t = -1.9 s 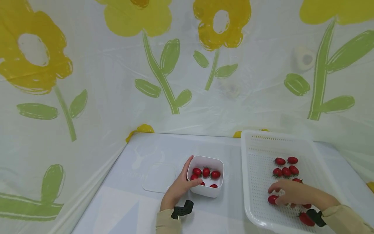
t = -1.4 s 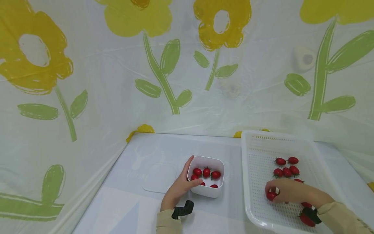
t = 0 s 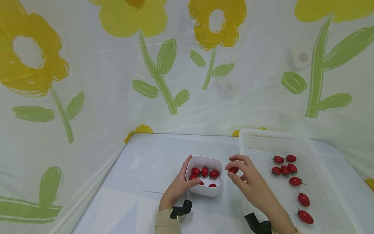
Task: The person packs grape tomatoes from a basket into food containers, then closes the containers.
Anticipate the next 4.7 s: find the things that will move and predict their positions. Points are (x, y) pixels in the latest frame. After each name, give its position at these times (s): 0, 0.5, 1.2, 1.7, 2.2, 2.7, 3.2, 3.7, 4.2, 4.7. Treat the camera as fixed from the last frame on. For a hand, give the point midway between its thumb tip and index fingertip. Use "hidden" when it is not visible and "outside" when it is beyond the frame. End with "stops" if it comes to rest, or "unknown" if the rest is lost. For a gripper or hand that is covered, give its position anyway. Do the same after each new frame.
red grape tomato: (233, 170) (228, 168) (215, 174) (210, 179) (208, 181) (207, 184) stops
right hand: (227, 172) (221, 168) (209, 173) (204, 180) (202, 182) (203, 179) (206, 176) (222, 169) (254, 165) (275, 175)

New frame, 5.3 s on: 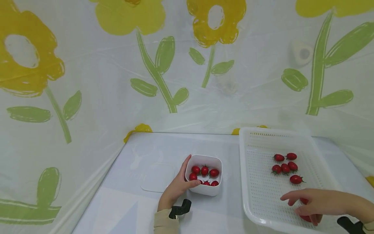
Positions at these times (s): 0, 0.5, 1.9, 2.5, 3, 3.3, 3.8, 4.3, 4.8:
red grape tomato: (306, 216) (306, 218) (289, 196) (269, 177) (260, 165) (254, 162) (242, 166) (232, 172) (225, 168)
right hand: (290, 208) (294, 215) (282, 197) (264, 178) (255, 166) (251, 164) (238, 167) (227, 173) (221, 168)

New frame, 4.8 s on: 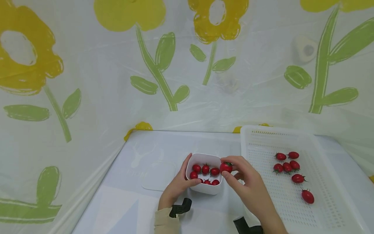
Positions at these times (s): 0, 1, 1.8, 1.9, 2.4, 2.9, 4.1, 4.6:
red grape tomato: (226, 168) (216, 168) (207, 172) stops
right hand: (222, 168) (212, 167) (203, 173) (203, 174) (202, 175) (203, 174) (206, 173) (223, 167)

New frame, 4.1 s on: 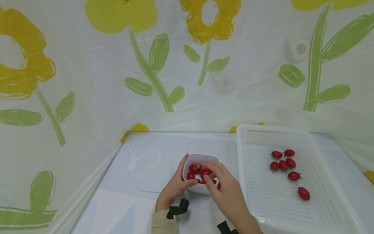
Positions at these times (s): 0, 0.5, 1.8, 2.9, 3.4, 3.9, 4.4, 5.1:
red grape tomato: (303, 194) (303, 194) (303, 194) (303, 194) (301, 193) (296, 187) (291, 184) (280, 170)
right hand: (201, 173) (219, 167) (254, 160) (284, 182) (285, 185) (286, 188) (287, 190) (277, 176)

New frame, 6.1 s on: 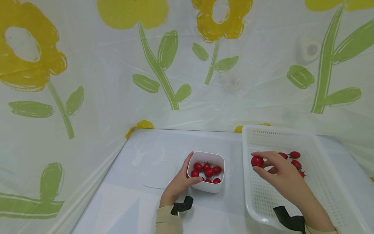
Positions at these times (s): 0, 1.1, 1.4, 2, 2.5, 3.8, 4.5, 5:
red grape tomato: (257, 162) (237, 159) (231, 161) (217, 166) (213, 171) (211, 177) stops
right hand: (252, 163) (234, 159) (228, 161) (214, 167) (208, 172) (208, 174) (212, 172) (229, 166)

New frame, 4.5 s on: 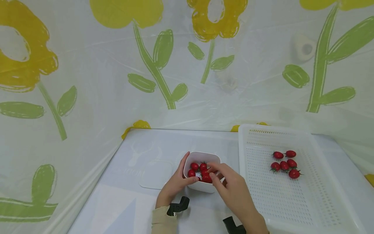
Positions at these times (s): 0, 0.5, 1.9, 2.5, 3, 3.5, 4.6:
red grape tomato: (294, 174) (294, 174) (294, 174) (294, 174) (294, 174) (294, 174) (279, 176)
right hand: (208, 172) (225, 166) (264, 155) (272, 159) (273, 163) (274, 167) (274, 182)

